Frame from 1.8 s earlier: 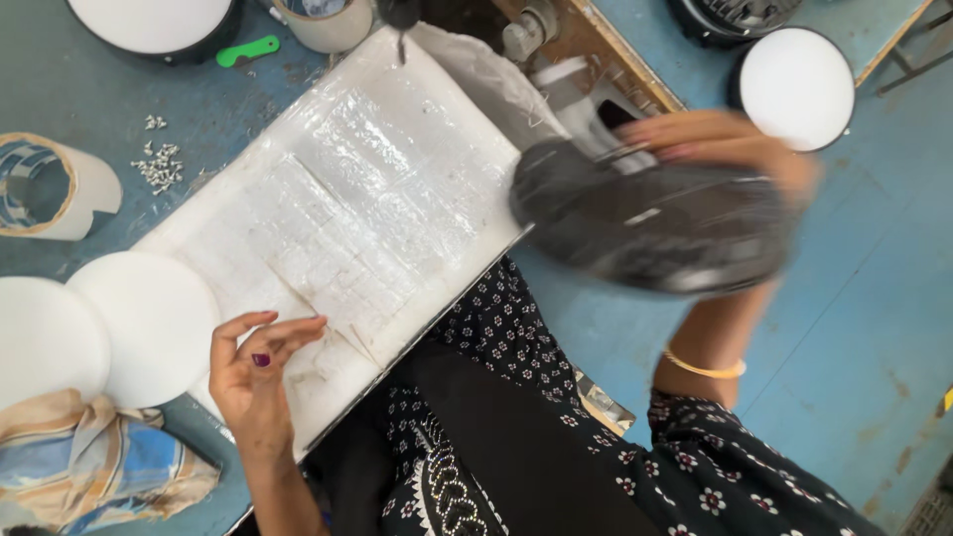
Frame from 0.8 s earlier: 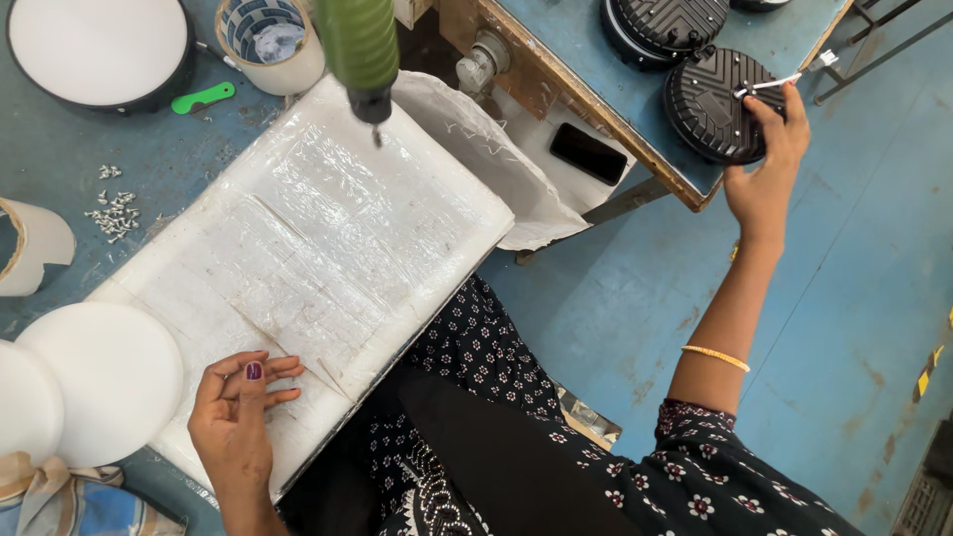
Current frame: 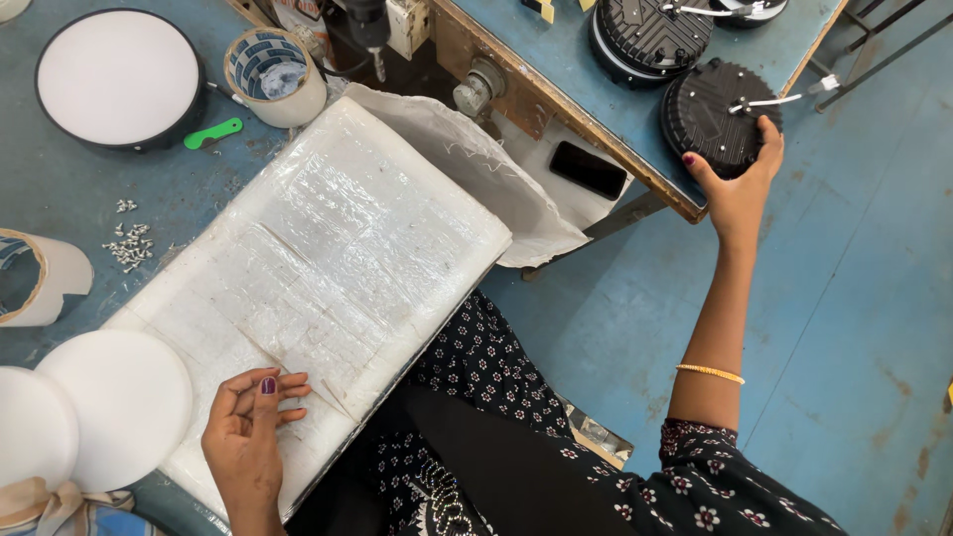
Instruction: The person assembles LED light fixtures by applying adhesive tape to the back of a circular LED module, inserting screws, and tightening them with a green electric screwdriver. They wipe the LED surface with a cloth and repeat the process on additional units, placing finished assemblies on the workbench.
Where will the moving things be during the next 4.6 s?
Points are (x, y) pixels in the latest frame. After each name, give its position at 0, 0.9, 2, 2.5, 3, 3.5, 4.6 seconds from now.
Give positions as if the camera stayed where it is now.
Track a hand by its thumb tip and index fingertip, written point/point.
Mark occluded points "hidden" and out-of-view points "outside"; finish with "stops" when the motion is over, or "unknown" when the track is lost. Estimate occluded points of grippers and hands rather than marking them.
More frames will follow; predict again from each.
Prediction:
black round ribbed light housing with white wire: (725, 116) (756, 91) (775, 64) hidden hidden hidden hidden
beige and blue checked cloth: (67, 512) (67, 512) (67, 512) (67, 512) (67, 512) (67, 512) (89, 525)
left hand: (268, 380)/(276, 371) (291, 374)/(298, 365) (291, 382)/(297, 373) (317, 348)/(324, 341) (343, 323)/(347, 317) (307, 330)/(303, 298) outside
right hand: (687, 158)/(764, 119) (723, 134)/(788, 101) (747, 120)/(807, 68) unknown

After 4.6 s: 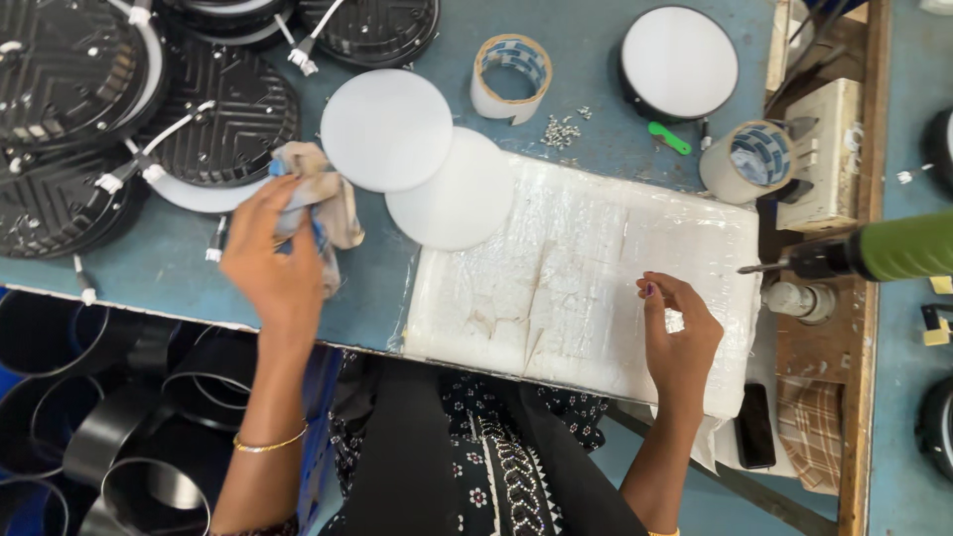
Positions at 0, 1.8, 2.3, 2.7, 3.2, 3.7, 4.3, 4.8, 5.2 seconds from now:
beige and blue checked cloth: (313, 205) hidden hidden hidden (599, 214) (629, 237) (634, 259) (615, 285) (595, 272)
round LED module with black rim: hidden outside outside outside (555, 247) (608, 248) (622, 253) (593, 272) (560, 289)
left hand: (306, 218)/(299, 185) outside outside outside (580, 214)/(556, 195) (629, 257)/(601, 233) (624, 273)/(602, 245) (587, 323)/(566, 282) (587, 289)/(594, 212)

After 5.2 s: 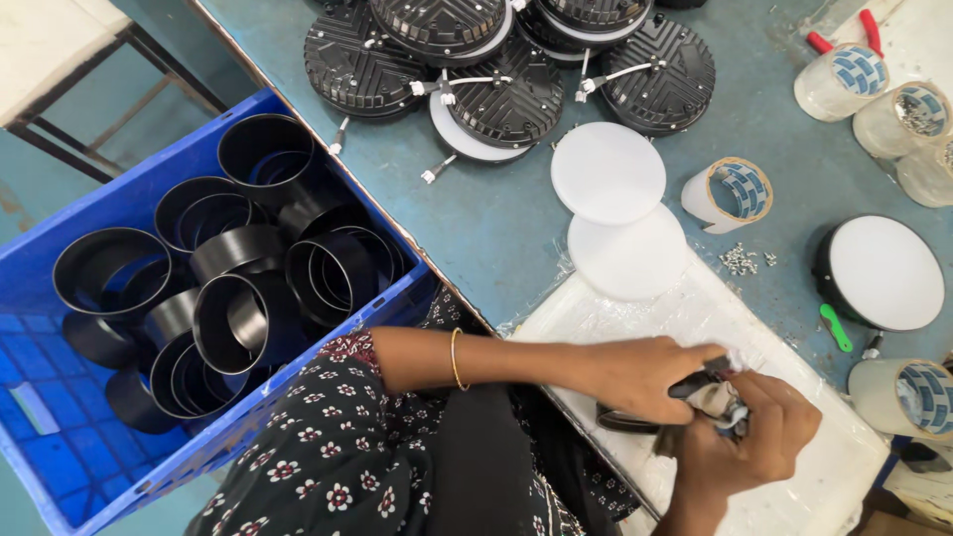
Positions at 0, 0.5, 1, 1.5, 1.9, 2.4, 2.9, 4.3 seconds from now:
beige and blue checked cloth: (715, 406) (711, 432) (702, 422) (693, 401) (633, 399) (578, 354) (607, 411) (782, 429)
round LED module with black rim: (663, 399) (671, 412) (646, 389) (651, 381) (646, 359) (656, 353) (656, 353) (693, 364)
left hand: (690, 416)/(738, 356) (636, 414)/(710, 383) (637, 343)/(688, 331) (665, 384)/(697, 327) (626, 319)/(651, 295) (625, 303)/(653, 284) (629, 313)/(653, 286) (713, 427)/(738, 331)
right hand: (723, 397)/(741, 383) (718, 433)/(729, 403) (718, 396)/(724, 386) (716, 378)/(716, 369) (627, 414)/(692, 398) (598, 346)/(634, 301) (610, 414)/(646, 413) (774, 452)/(839, 490)

